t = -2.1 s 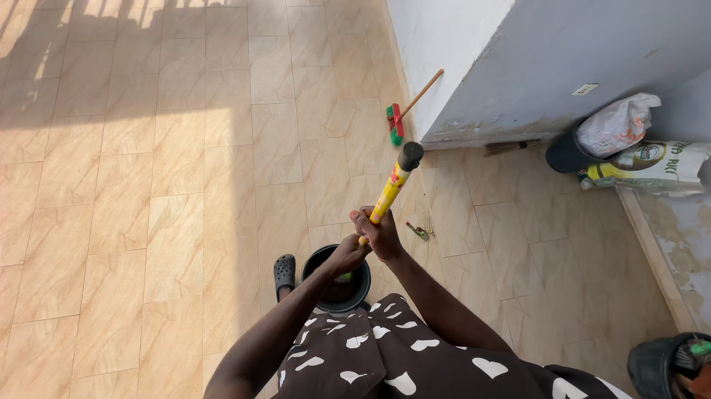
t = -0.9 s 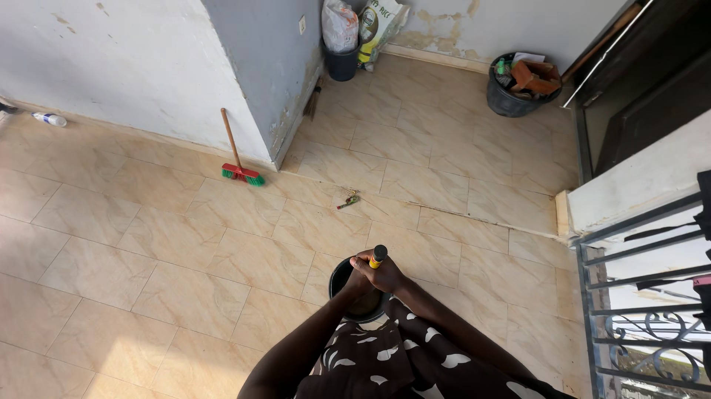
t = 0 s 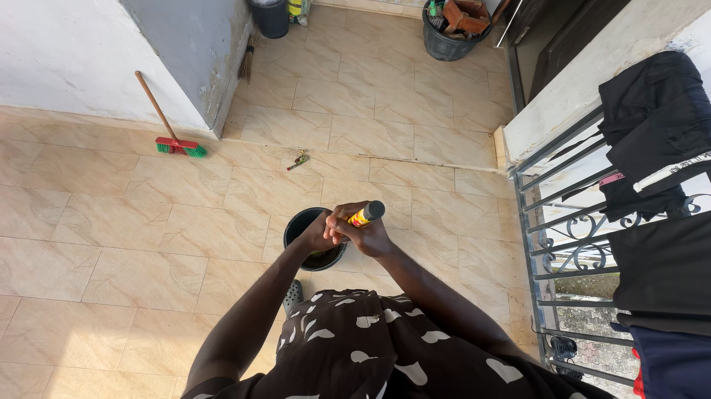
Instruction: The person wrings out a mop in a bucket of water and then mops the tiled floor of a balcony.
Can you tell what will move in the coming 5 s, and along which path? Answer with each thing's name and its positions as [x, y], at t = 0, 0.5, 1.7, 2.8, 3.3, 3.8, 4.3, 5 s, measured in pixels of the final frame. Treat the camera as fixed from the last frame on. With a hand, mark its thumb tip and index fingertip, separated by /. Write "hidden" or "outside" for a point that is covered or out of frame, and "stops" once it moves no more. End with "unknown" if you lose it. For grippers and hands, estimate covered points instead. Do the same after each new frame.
string mop with yellow flowered handle: [355, 221] [313, 217] [299, 184] [312, 176] [307, 193] [294, 210] [310, 178] [301, 191]
left hand: [348, 241]/[344, 231] [327, 226]/[326, 222] [313, 211]/[323, 201] [324, 207]/[333, 196] [323, 210]/[319, 201] [313, 219]/[313, 208] [316, 208]/[327, 193] [315, 206]/[316, 203]
right hand: [331, 221]/[336, 233] [285, 207]/[293, 223] [240, 156]/[273, 174] [254, 163]/[277, 177] [273, 185]/[295, 195] [255, 196]/[275, 207] [264, 158]/[280, 179] [259, 185]/[278, 205]

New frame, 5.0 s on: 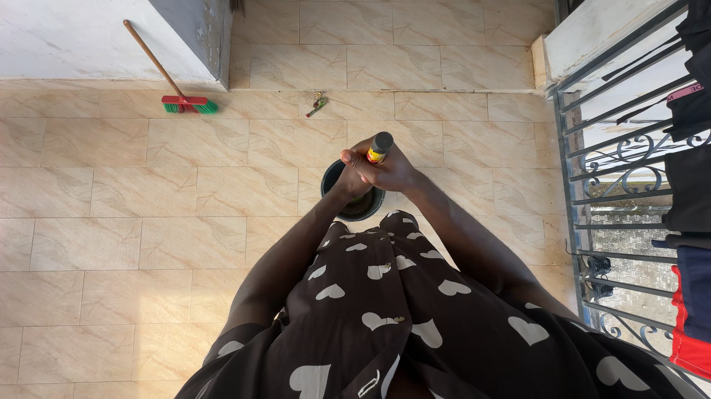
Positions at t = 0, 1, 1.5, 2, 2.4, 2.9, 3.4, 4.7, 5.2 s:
string mop with yellow flowered handle: [374, 156] [368, 166] [385, 172] [371, 164] [360, 163] [357, 147] [351, 144] [367, 111] [385, 129]
left hand: [383, 168]/[383, 163] [374, 173]/[374, 168] [388, 183]/[396, 160] [382, 167]/[382, 165] [376, 172]/[376, 169] [377, 179]/[385, 153] [366, 163]/[367, 149] [384, 105]/[378, 123] [392, 126]/[387, 131]
right hand: [340, 160]/[361, 178] [339, 164]/[348, 174] [346, 173]/[375, 178] [342, 152]/[360, 170] [327, 154]/[348, 168] [319, 111]/[326, 128] [315, 135]/[330, 159] [363, 179]/[360, 172] [339, 165]/[344, 158]

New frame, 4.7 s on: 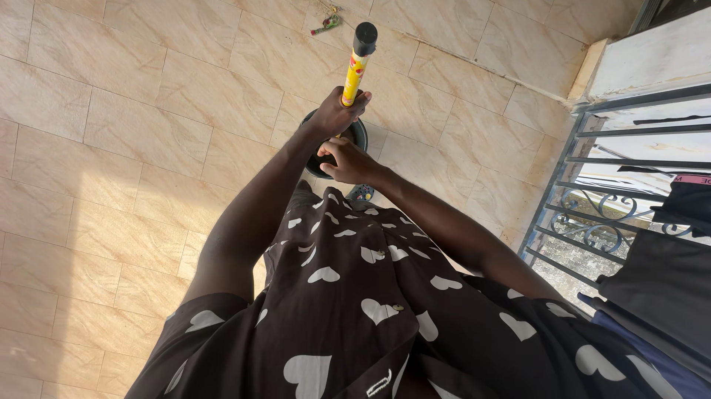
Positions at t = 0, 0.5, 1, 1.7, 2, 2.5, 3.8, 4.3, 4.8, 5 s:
string mop with yellow flowered handle: [350, 94] [369, 116] [356, 155] [413, 179] [384, 199] [326, 138] [316, 177] [310, 181] [322, 191] [325, 200]
left hand: [371, 95]/[359, 112] [371, 126]/[366, 124] [313, 100]/[323, 110] [309, 140]/[315, 142] [314, 139]/[316, 138] [311, 133]/[312, 139] [308, 119]/[331, 132] [318, 131]/[336, 137] [327, 144]/[336, 155] [336, 154]/[342, 163]
right hand: [323, 165]/[323, 155] [310, 129]/[318, 123] [323, 151]/[326, 148] [354, 155]/[356, 150] [337, 158]/[342, 150] [317, 142]/[324, 146] [335, 143]/[317, 153] [341, 149]/[326, 137] [344, 128]/[342, 130] [330, 140]/[331, 141]

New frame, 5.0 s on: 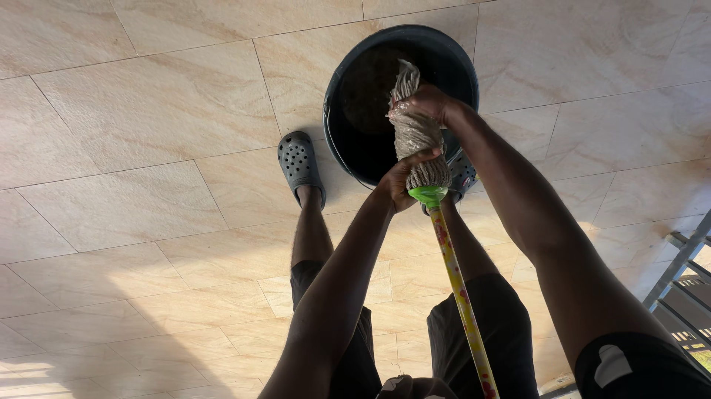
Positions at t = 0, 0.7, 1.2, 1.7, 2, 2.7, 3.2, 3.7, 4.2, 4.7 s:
string mop with yellow flowered handle: [446, 244] [440, 242] [436, 252] [423, 250] [444, 248] [449, 249] [449, 250] [443, 242] [438, 242] [429, 252]
left hand: [431, 152]/[441, 153] [417, 127]/[432, 143] [401, 126]/[453, 140] [382, 129]/[447, 141] [411, 162]/[448, 139] [442, 159]/[446, 157] [436, 149]/[434, 152] [425, 137]/[424, 149] [422, 115]/[444, 139] [385, 136]/[444, 144]
right hand: [394, 111]/[392, 108] [388, 110]/[388, 100] [403, 105]/[382, 116] [483, 121]/[443, 84] [445, 90]/[429, 86] [396, 128]/[400, 112] [392, 131]/[389, 120] [387, 118]/[395, 116] [372, 71]/[393, 74] [437, 144]/[367, 100]

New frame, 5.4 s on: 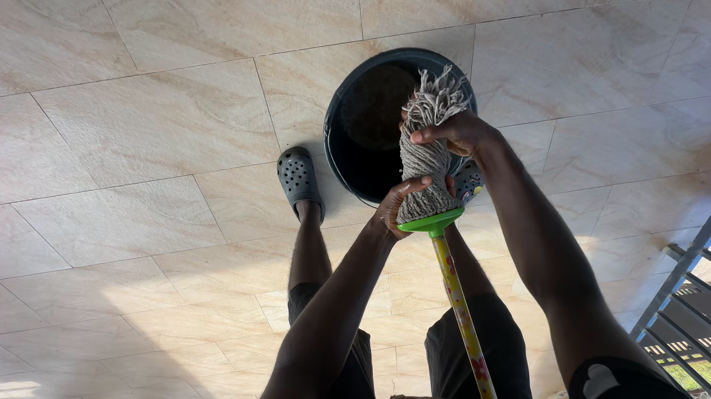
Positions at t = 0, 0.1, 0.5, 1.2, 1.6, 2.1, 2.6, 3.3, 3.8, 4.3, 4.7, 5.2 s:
string mop with yellow flowered handle: [448, 268] [450, 268] [454, 268] [440, 263] [444, 263] [430, 261] [437, 306] [491, 266] outside outside outside outside
left hand: [423, 180]/[446, 177] [432, 181]/[447, 179] [450, 174]/[450, 166] [429, 165]/[417, 147] [439, 147]/[423, 119] [401, 134]/[400, 145] [372, 155]/[397, 161] [501, 277]/[460, 202] outside/[631, 331] outside outside outside
right hand: [423, 135]/[411, 105] [410, 143]/[400, 115] [401, 158]/[388, 119] [385, 146]/[390, 144] [385, 139]/[393, 131] [370, 98]/[396, 81] [394, 220]/[428, 185] [486, 291]/[525, 224] [451, 354]/[488, 314] outside outside outside

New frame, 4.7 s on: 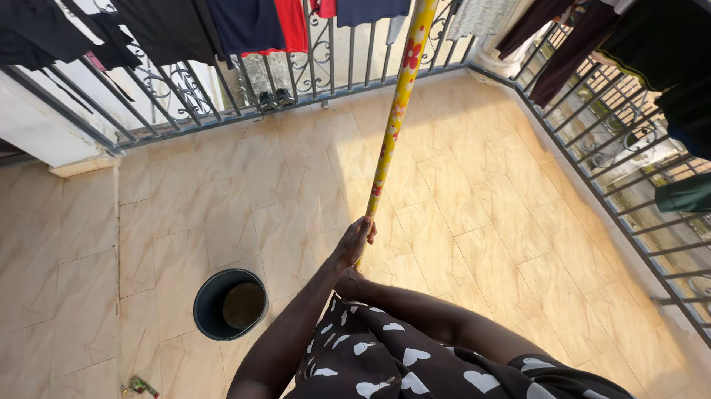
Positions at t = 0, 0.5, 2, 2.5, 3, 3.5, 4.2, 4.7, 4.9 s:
string mop with yellow flowered handle: [378, 191] [421, 220] [247, 159] [214, 95] [153, 76] [24, 62] outside outside outside
left hand: [367, 216]/[372, 232] [416, 241]/[422, 257] [279, 204]/[272, 207] [238, 166]/[236, 181] [205, 133]/[200, 140] [118, 140]/[106, 157] outside outside outside
right hand: [338, 289]/[329, 281] [432, 263]/[430, 250] [195, 154]/[215, 175] [160, 80]/[184, 95] [90, 46]/[114, 48] outside outside outside outside

